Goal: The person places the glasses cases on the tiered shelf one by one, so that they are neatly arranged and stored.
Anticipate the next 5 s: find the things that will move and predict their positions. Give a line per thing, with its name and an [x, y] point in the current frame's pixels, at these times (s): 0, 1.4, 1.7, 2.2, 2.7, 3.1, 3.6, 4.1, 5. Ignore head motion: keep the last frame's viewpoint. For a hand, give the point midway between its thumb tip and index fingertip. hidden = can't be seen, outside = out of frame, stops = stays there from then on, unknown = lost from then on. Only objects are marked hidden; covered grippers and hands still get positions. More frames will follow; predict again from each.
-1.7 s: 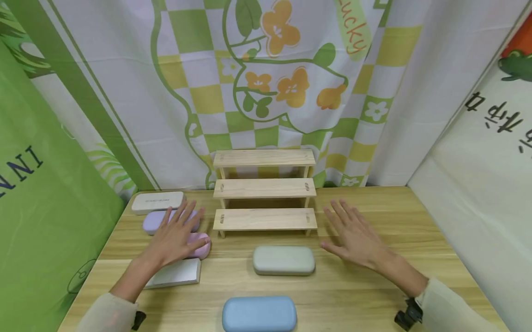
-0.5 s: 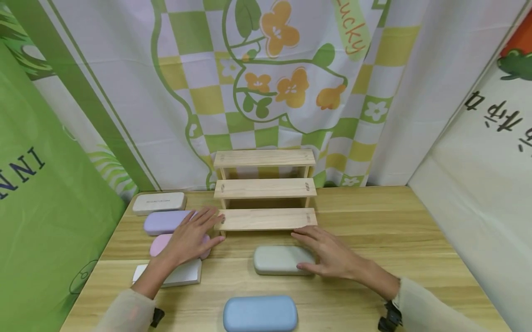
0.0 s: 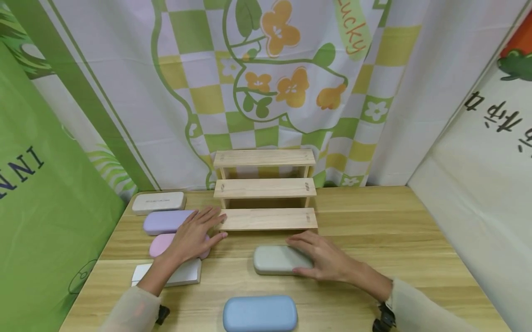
gray-green glasses case: [284, 260] [283, 260] [280, 257] [276, 245] [272, 230] [268, 218] [263, 209] [255, 195] [241, 172]
right hand: [293, 254] [289, 258] [287, 256] [285, 244] [281, 229] [278, 217] [274, 206] [267, 193] [252, 171]

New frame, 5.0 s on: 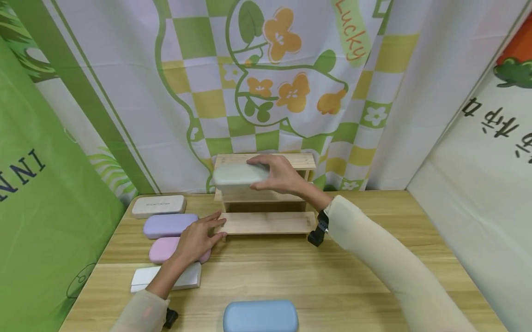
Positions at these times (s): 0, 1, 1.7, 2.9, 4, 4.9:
gray-green glasses case: [242, 175] [235, 160] [232, 158] stops
right hand: [253, 174] [246, 160] [241, 158] [242, 154] [252, 162] [260, 196]

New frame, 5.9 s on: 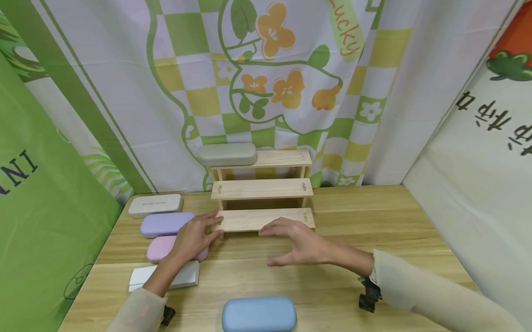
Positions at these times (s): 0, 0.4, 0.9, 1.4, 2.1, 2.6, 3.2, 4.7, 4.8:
blue glasses case: [258, 314] [258, 314] [258, 314] [258, 314] [259, 314] [261, 314] [265, 305] [280, 235] [281, 230]
right hand: [267, 248] [269, 266] [274, 286] [275, 304] [274, 311] [276, 308] [281, 296] [296, 231] [297, 226]

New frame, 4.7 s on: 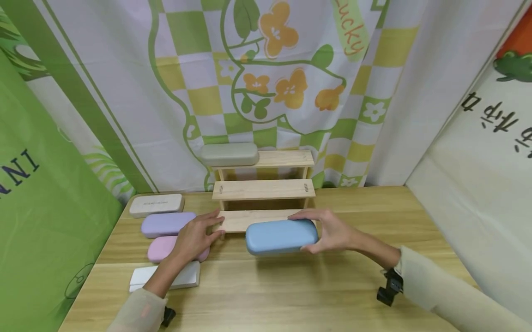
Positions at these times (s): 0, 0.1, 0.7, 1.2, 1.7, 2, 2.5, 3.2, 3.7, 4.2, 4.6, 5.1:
blue glasses case: [282, 237] [282, 231] [286, 205] [289, 186] [292, 170] [292, 163] [289, 155] stops
right hand: [298, 233] [299, 228] [302, 202] [304, 185] [307, 169] [306, 163] [303, 155] [301, 151] [301, 150] [303, 151] [306, 155] [312, 178]

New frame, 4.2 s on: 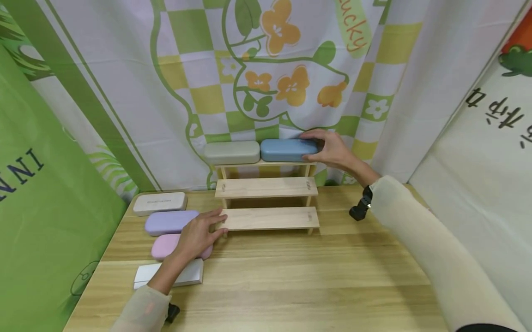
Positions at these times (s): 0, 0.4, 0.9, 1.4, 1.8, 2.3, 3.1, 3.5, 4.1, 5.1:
left hand: [231, 222] [231, 222] [231, 223] [224, 225] [214, 232] [202, 246] [189, 265] [186, 269] stops
right hand: [305, 149] [309, 153] [314, 176] [320, 198] [319, 210] [317, 216] [315, 218] stops

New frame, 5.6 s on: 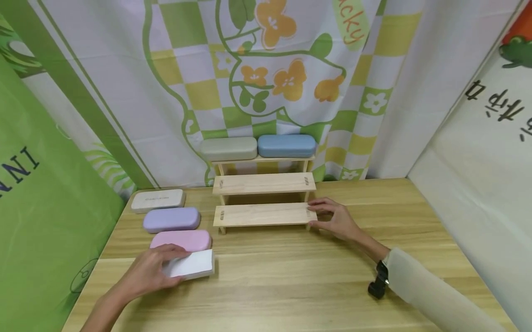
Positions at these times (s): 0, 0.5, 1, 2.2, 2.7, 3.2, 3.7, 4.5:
white rectangular glasses case: [181, 267] [193, 257] [208, 242] [238, 212] [253, 201] [268, 193] [280, 185] [289, 182]
left hand: [191, 265] [201, 255] [215, 241] [245, 211] [259, 201] [273, 192] [284, 185] [294, 180]

